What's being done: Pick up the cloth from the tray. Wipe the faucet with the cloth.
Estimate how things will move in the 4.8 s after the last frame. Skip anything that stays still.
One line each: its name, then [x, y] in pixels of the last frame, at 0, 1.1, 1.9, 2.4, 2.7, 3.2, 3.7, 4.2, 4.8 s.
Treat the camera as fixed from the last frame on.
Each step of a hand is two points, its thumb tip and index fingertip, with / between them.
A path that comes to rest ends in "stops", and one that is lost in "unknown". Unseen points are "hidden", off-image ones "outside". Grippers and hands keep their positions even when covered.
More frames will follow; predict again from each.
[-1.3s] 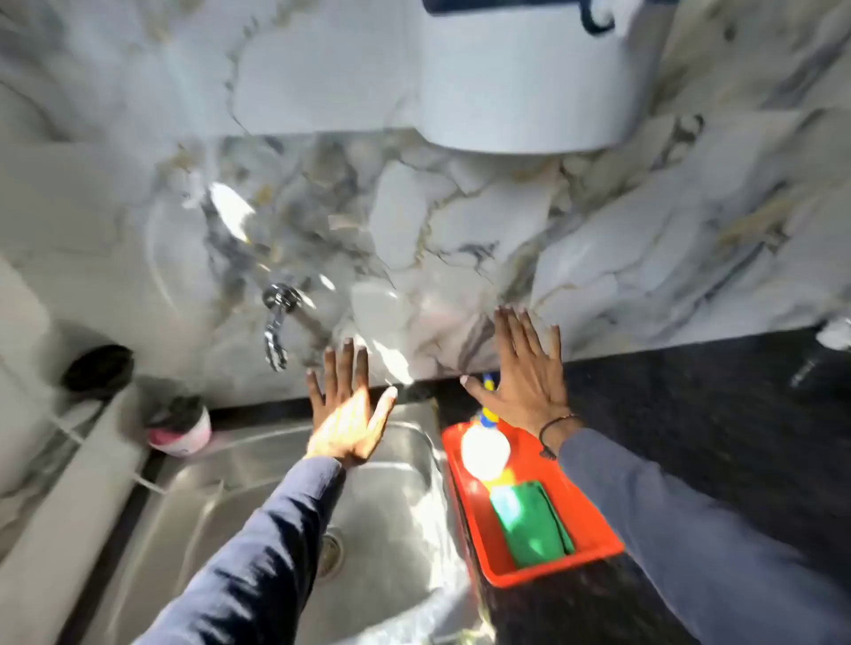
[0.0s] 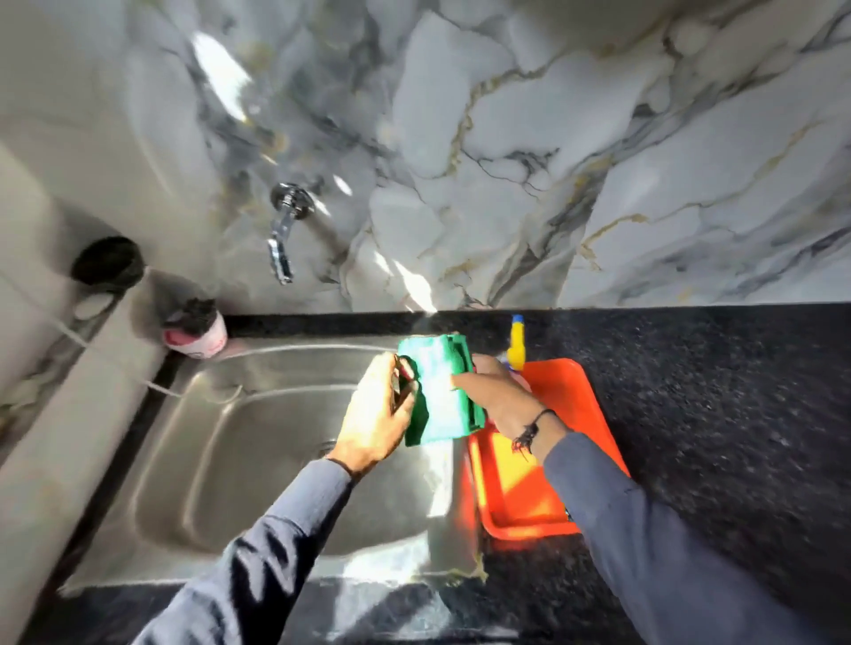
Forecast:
green cloth: [440, 387] [269, 179] [266, 190] [255, 259] [256, 288] [176, 260] [165, 208] [247, 182] [236, 192]
left hand: [408, 390]/[403, 383] [247, 147]/[252, 106] [247, 146]/[249, 107] [247, 144]/[250, 105] [241, 150]/[247, 102] [223, 257]/[255, 259] [196, 216]/[195, 209] [273, 205]/[287, 221] [276, 225]/[282, 219]
right hand: [451, 391]/[440, 379] [316, 194]/[309, 189] [305, 239]/[316, 205] [302, 313]/[293, 283] [296, 319]/[296, 294] [236, 273]/[242, 253] [296, 138]/[257, 83] [309, 136]/[257, 85] [307, 134]/[256, 81]

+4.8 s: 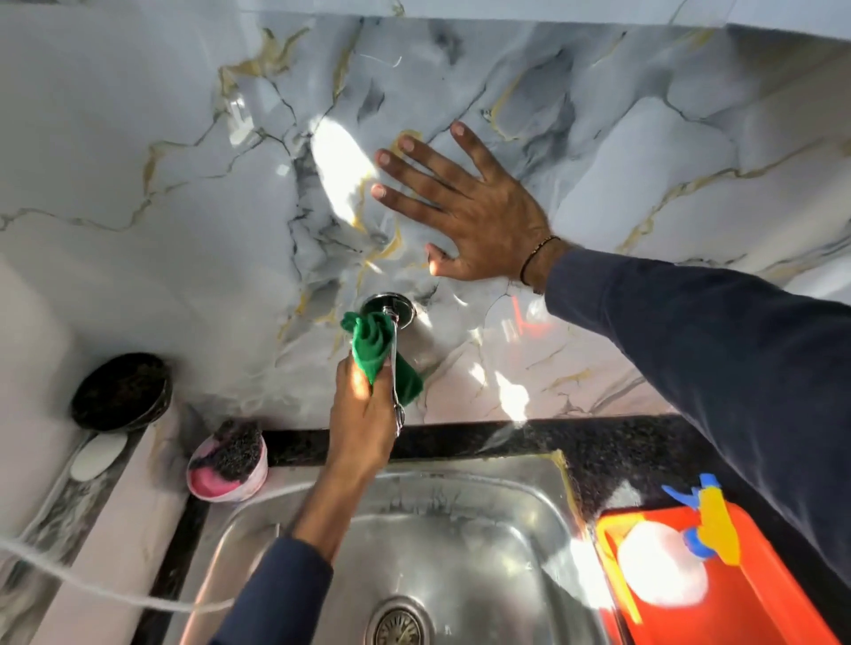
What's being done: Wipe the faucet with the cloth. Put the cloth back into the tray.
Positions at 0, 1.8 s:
green cloth: [378, 350] outside
left hand: [385, 358]/[391, 348] outside/[621, 640]
right hand: [427, 234]/[380, 171] outside

